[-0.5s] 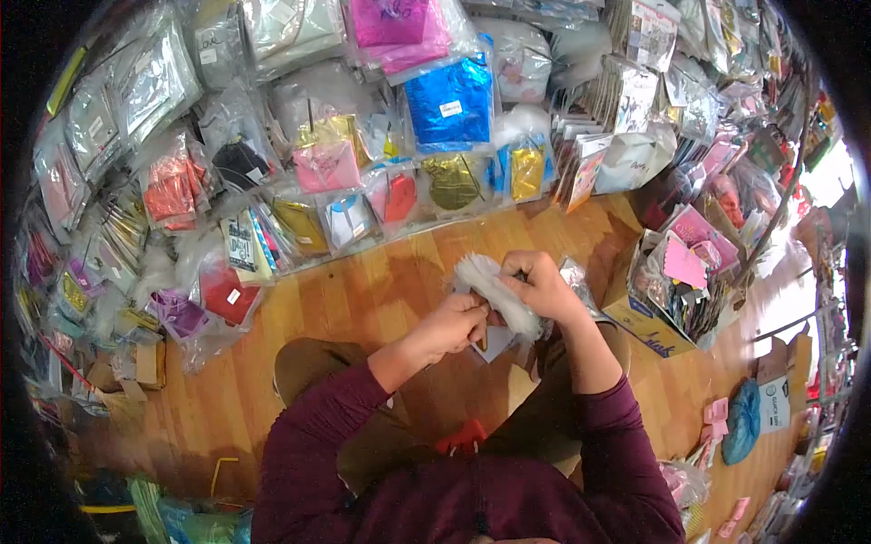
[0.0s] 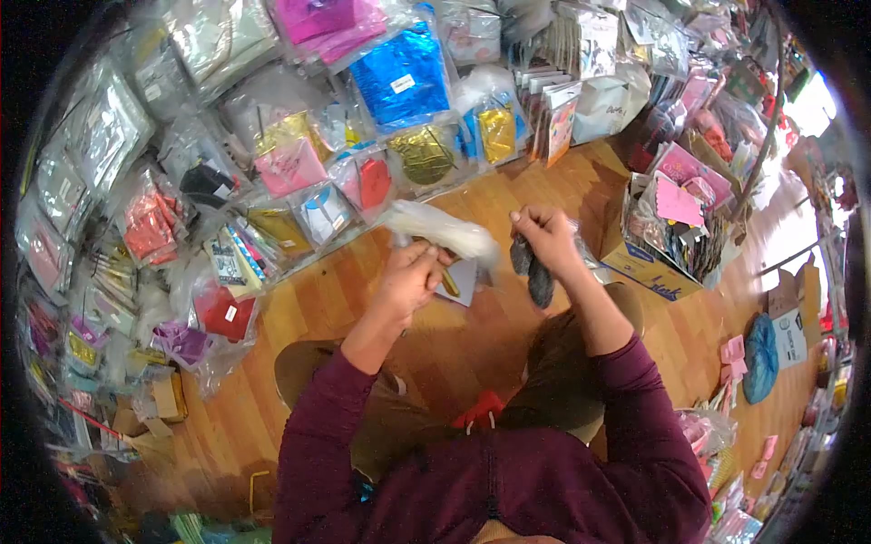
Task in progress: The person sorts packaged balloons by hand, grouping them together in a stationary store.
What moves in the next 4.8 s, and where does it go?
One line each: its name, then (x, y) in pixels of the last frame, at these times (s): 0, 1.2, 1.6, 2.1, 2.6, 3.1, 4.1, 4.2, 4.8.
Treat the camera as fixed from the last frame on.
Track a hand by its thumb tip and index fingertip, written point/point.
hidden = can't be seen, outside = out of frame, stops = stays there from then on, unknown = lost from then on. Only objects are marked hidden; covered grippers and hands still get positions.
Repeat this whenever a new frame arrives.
bundle of silver balloons in clear packets: (438, 231) (448, 231) (459, 248) (479, 273) (483, 246) (485, 250) (479, 244) stops
white card with gold letter K: (455, 282) (472, 254) (477, 276) (496, 288) (490, 250) (489, 251) (476, 236) stops
small black floppy item: (532, 269) (607, 277) (656, 292) (599, 332) (590, 335) (588, 345) (581, 340) stops
left hand: (435, 249)/(447, 265) (430, 241)/(437, 250) (439, 258)/(444, 272) (469, 279)/(474, 288) (475, 240)/(481, 247) (473, 238)/(476, 246) (467, 243)/(451, 241) stops
right hand: (509, 216)/(517, 234) (587, 250)/(590, 244) (673, 254)/(667, 258) (610, 304)/(608, 311) (600, 307)/(599, 314) (598, 318)/(597, 325) (586, 317)/(586, 323) (584, 318)/(585, 323) (578, 317)/(580, 324)

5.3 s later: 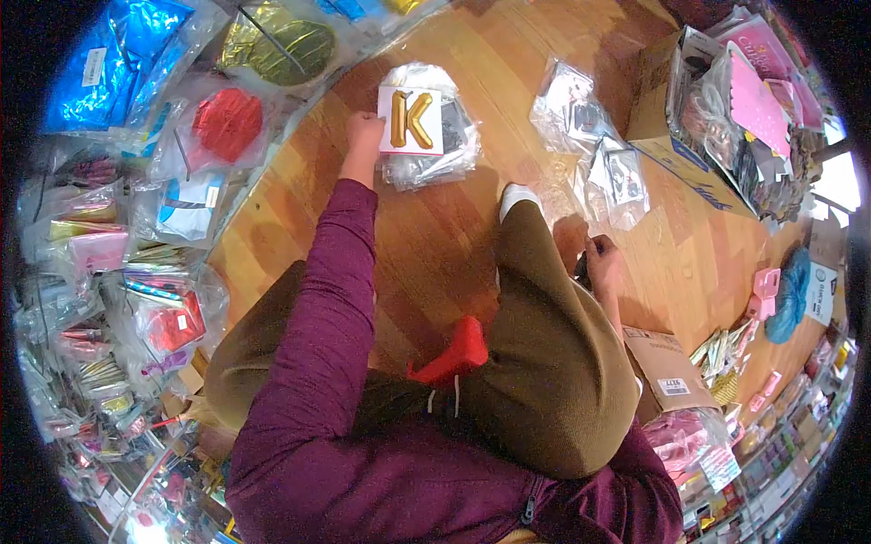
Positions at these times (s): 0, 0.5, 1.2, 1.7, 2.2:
white card with gold letter K: (410, 120) (369, 143) (342, 204) (346, 211) (351, 208)
small black floppy item: (582, 269) (582, 269) hidden hidden (599, 250)
left hand: (384, 119)/(377, 117) (353, 151)/(359, 148) (338, 215)/(340, 208) (349, 222)/(351, 219) (420, 179)/(426, 177)
right hand: (588, 239)/(591, 246) (587, 241)/(589, 246) (588, 232)/(589, 238) (601, 268)/(599, 274) (610, 213)/(630, 208)

